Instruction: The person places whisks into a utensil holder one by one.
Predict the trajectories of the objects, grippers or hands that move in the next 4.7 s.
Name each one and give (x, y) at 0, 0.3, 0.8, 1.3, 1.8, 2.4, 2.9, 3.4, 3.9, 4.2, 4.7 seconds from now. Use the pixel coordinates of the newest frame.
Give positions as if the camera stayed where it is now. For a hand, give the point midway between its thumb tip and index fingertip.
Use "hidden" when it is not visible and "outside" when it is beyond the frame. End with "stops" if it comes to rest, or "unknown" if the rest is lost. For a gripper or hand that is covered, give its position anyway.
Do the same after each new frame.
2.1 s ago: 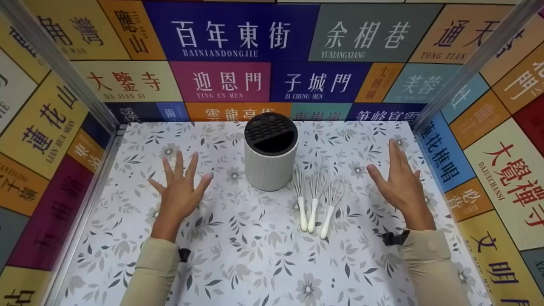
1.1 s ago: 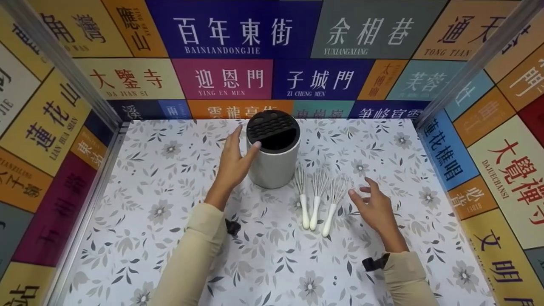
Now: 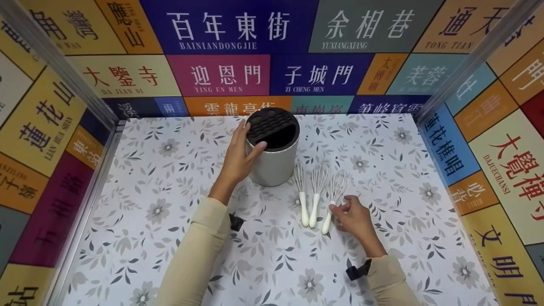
white wire whisk: (332, 202) (332, 202) (334, 202) (339, 197) (339, 187) (335, 167) (333, 135) (311, 105) (285, 103) (276, 115) (276, 128)
right hand: (343, 196) (336, 200) (337, 201) (341, 195) (341, 186) (336, 166) (333, 138) (310, 113) (286, 112) (279, 121) (278, 121)

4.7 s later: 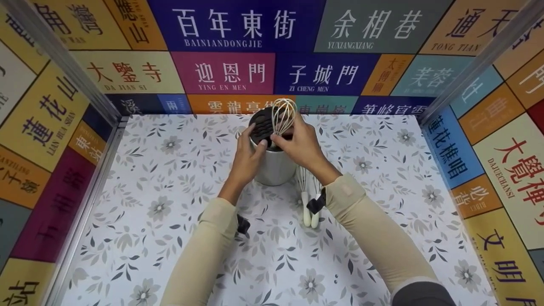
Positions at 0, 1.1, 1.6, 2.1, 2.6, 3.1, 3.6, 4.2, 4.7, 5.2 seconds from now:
white wire whisk: (318, 196) (318, 196) (318, 196) (318, 196) (318, 196) (318, 196) (319, 195) (322, 184) (320, 171) (318, 157)
right hand: (282, 121) (284, 116) (316, 117) (337, 148) (330, 173) (325, 187) (326, 187) (328, 176) (326, 161) (325, 150)

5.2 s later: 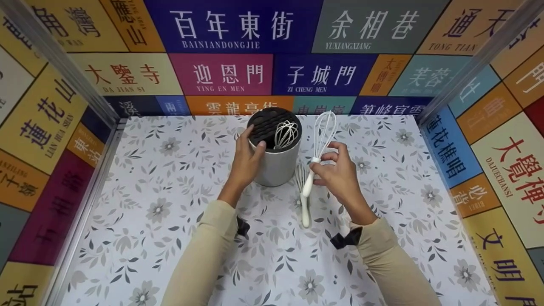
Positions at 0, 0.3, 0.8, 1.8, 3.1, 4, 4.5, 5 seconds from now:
white wire whisk: (316, 158) (315, 148) (309, 127) (279, 104) (272, 128) (272, 135) stops
right hand: (323, 150) (322, 141) (316, 122) (284, 102) (284, 104) (281, 126) (311, 119) (327, 142)

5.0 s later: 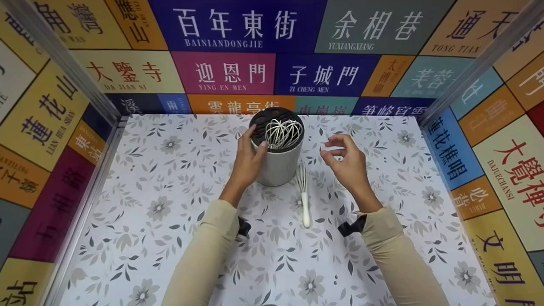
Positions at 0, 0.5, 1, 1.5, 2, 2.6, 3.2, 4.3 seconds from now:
white wire whisk: (304, 195) (304, 195) (304, 195) (304, 193) (305, 194) (310, 177) (315, 154) (328, 110)
right hand: (330, 143) (318, 167) (311, 185) (308, 191) (309, 191) (314, 174) (317, 151) (327, 112)

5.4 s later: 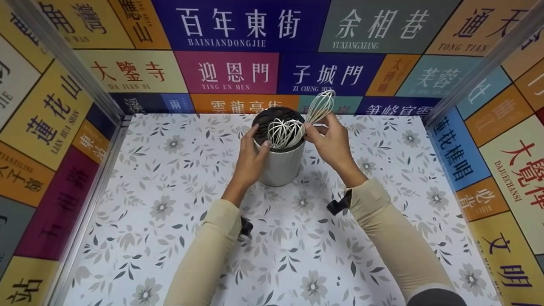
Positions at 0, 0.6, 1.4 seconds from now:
white wire whisk: (309, 122) (295, 127) (297, 129)

